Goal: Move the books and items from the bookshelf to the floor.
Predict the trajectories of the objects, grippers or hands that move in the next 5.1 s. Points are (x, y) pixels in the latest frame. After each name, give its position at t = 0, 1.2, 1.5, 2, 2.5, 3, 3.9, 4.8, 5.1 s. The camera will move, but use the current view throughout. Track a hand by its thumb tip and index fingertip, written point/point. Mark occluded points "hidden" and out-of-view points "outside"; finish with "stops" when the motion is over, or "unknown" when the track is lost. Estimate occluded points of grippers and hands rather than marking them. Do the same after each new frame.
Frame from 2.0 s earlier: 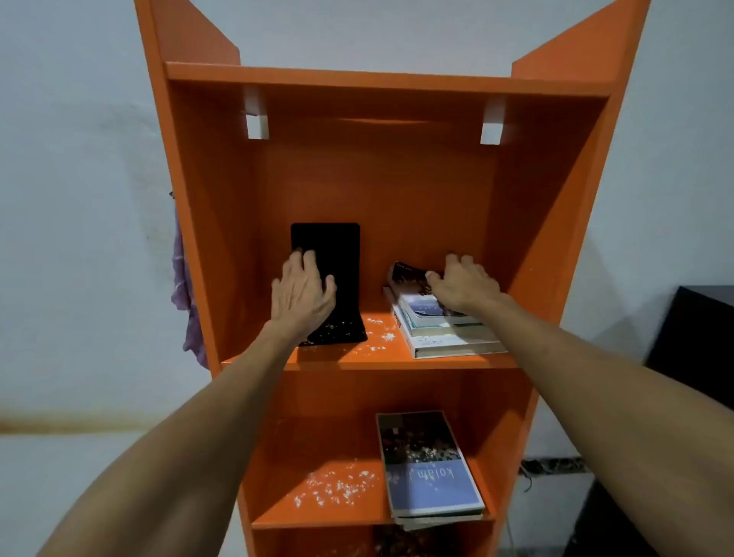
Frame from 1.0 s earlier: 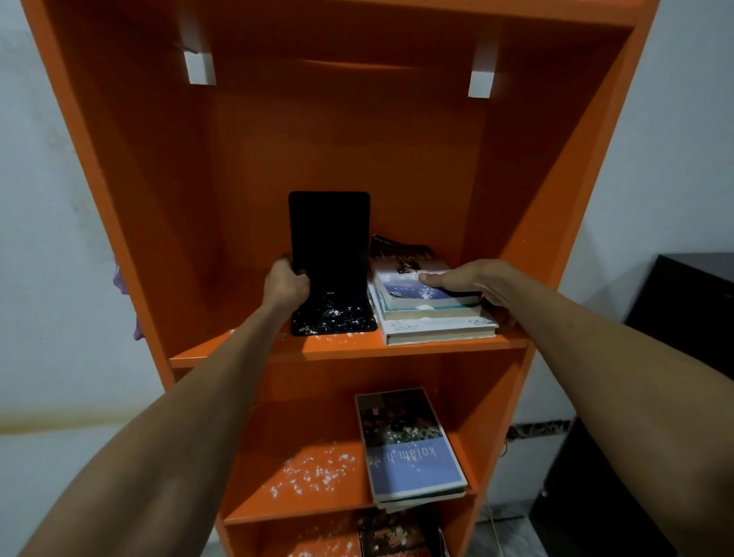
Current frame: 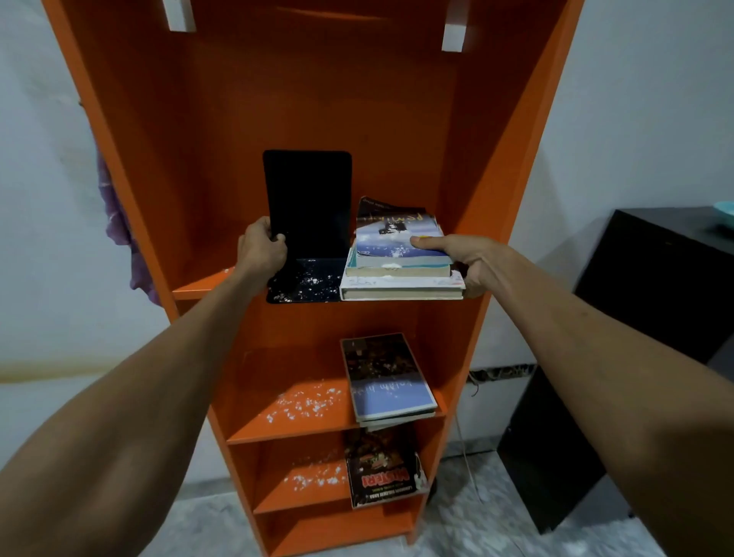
black metal bookend: (309, 226) (374, 455) (383, 546) outside outside outside stops
book stack with blue Pemimpi cover: (399, 253) (513, 463) (486, 542) outside outside outside outside stops
book stack with lavender Kolam Hias cover: (387, 379) (387, 379) (387, 379) (387, 379) (387, 379) (387, 379) (387, 379) (385, 383) (389, 413)
left hand: (281, 234)/(285, 227) (327, 471)/(333, 455) (347, 552)/(354, 526) outside outside outside (347, 478)/(353, 483) (360, 398)/(346, 399) (365, 432)/(366, 436)
right hand: (405, 250)/(421, 264) (533, 469)/(504, 448) outside/(494, 538) outside outside outside (442, 475)/(437, 471) (417, 386)/(423, 404) (411, 404)/(420, 414)

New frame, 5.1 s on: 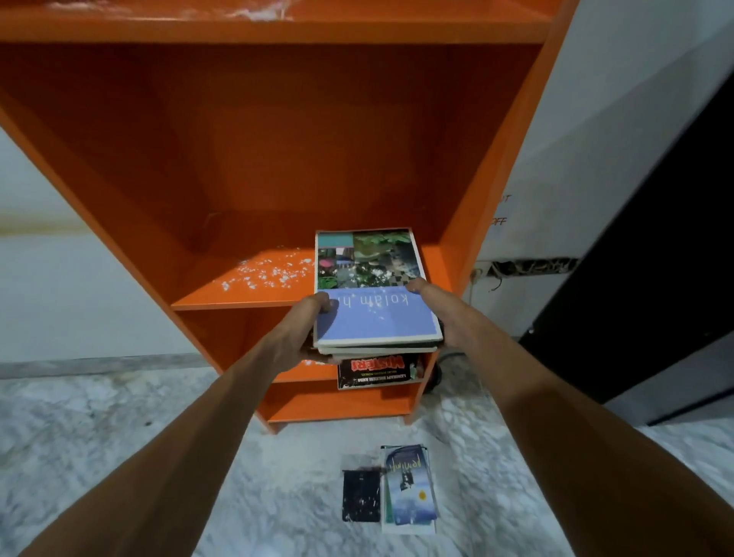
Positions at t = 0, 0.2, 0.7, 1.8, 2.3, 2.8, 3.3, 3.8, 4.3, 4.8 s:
book stack with lavender Kolam Hias cover: (373, 288) (371, 306) (400, 407) (409, 485) (409, 492) (409, 492) (409, 492) (409, 492) (409, 492) hidden
book stack with dark Misteri cover: (380, 370) (380, 370) (380, 370) (380, 370) (380, 370) (380, 370) (355, 376) (345, 370) (359, 407) (402, 449)
left hand: (333, 305)/(339, 312) (329, 300)/(355, 324) (367, 400)/(377, 426) (396, 478)/(383, 490) (402, 481)/(395, 485) (334, 400)/(340, 403) (344, 362)/(336, 370) (339, 380)/(342, 381) (335, 384)/(346, 392) (363, 468)/(367, 453)
right hand: (400, 276)/(415, 293) (409, 280)/(425, 302) (438, 394)/(436, 413) (428, 486)/(434, 511) (432, 480)/(434, 483) (433, 397)/(427, 400) (401, 366)/(404, 373) (398, 393)/(401, 389) (395, 378)/(402, 379) (430, 451)/(427, 436)

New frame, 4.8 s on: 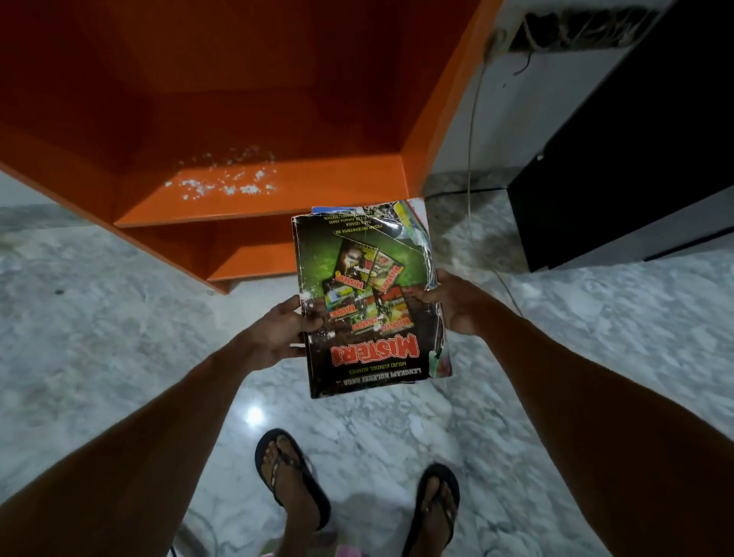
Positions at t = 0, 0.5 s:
book stack with dark Misteri cover: (370, 299) (399, 333)
left hand: (322, 327)/(327, 308) (366, 350)/(366, 337)
right hand: (414, 300)/(409, 283) (422, 338)/(419, 325)

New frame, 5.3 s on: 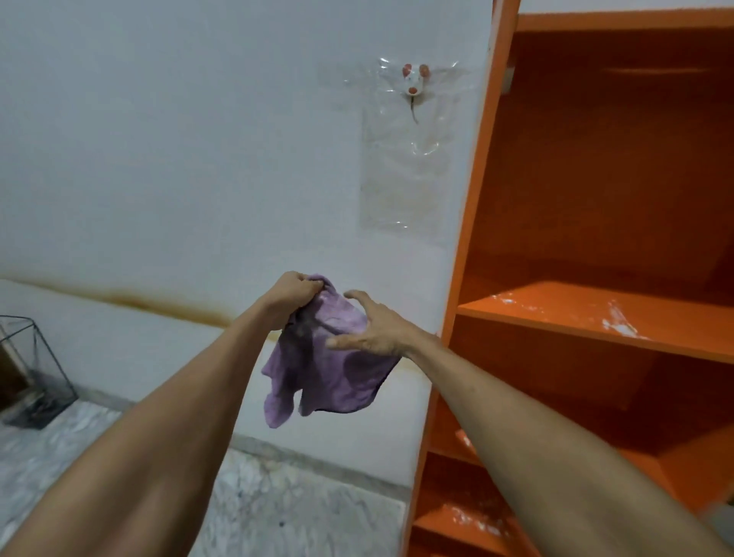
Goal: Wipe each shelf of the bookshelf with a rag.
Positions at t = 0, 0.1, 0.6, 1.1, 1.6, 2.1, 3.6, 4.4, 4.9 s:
purple rag: (323, 358) (328, 364) (462, 387) (608, 353) (679, 307) (690, 283) (559, 273) (493, 289) (596, 266)
left hand: (317, 284)/(323, 298) (326, 296)/(324, 309) (442, 379)/(432, 388) (586, 315)/(577, 337) (663, 294)/(656, 280) (584, 254)/(570, 258) (462, 296)/(446, 284) stops
right hand: (324, 340)/(346, 297) (344, 356)/(351, 340) (502, 361)/(483, 355) (629, 343)/(604, 336) outside/(668, 291) (692, 259)/(705, 264) (564, 292)/(549, 278) (497, 315)/(480, 288) (604, 278)/(587, 264)

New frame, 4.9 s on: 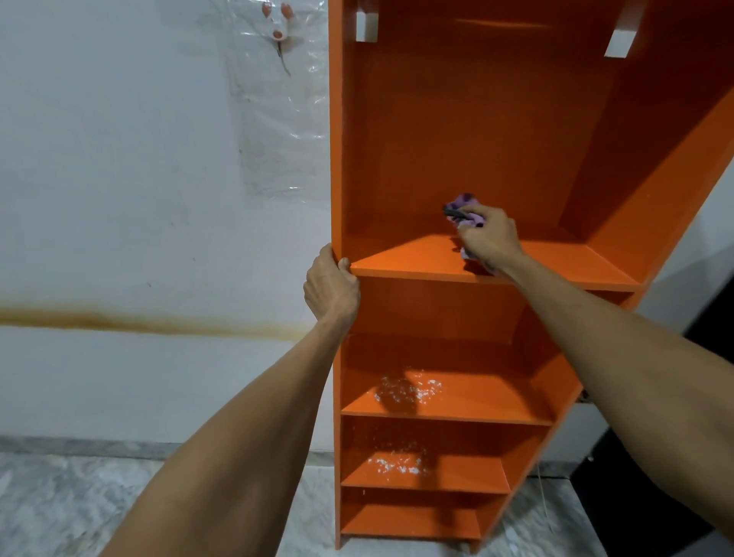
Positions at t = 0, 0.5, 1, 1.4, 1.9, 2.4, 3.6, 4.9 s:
purple rag: (464, 215) (385, 236) (372, 262) (398, 254) (434, 289) (461, 360) (425, 371) (360, 413)
left hand: (345, 257)/(331, 247) (343, 258)/(332, 247) (340, 271)/(341, 259) (337, 284)/(334, 270) (339, 307)/(337, 298) (342, 376)/(336, 373) (346, 401)/(335, 398) (344, 405)/(337, 404)
right hand: (471, 225)/(458, 213) (382, 247)/(378, 245) (396, 294)/(377, 278) (416, 291)/(400, 270) (466, 314)/(444, 300) (467, 386)/(459, 357) (427, 388)/(423, 363) (379, 434)/(356, 418)

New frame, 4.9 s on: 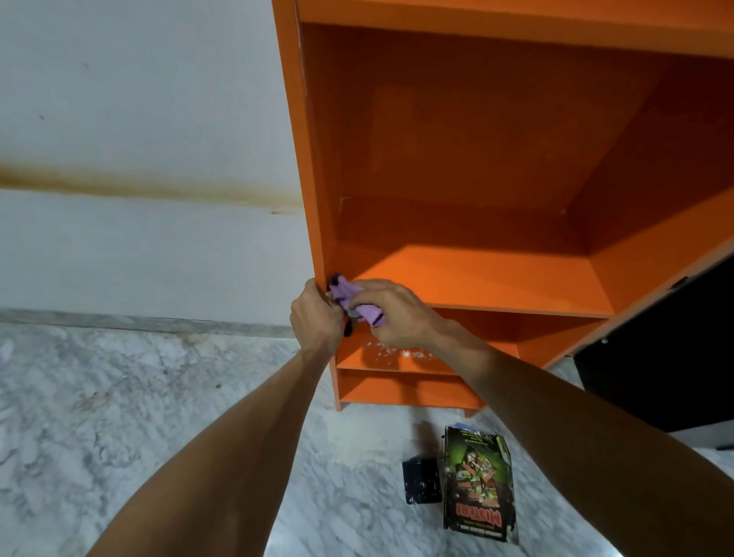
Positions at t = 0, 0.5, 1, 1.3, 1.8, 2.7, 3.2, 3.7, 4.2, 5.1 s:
purple rag: (353, 300) (350, 307) (364, 295) (381, 340) (427, 342) (371, 367) (381, 327) (398, 347) (381, 362) (416, 385)
left hand: (332, 289)/(323, 287) (333, 294)/(326, 286) (335, 299)/(328, 291) (335, 300)/(326, 294) (342, 348)/(331, 344) (341, 360)/(335, 364) (339, 362)/(331, 363) (341, 362)/(333, 364) (341, 364)/(332, 364) (339, 393)/(334, 390)
right hand: (378, 326)/(348, 306) (373, 325)/(348, 316) (379, 325)/(362, 293) (405, 363)/(380, 346) (431, 362)/(424, 340) (385, 387)/(371, 369) (380, 342)/(384, 326) (400, 368)/(395, 345) (387, 384)/(377, 360) (421, 397)/(415, 381)

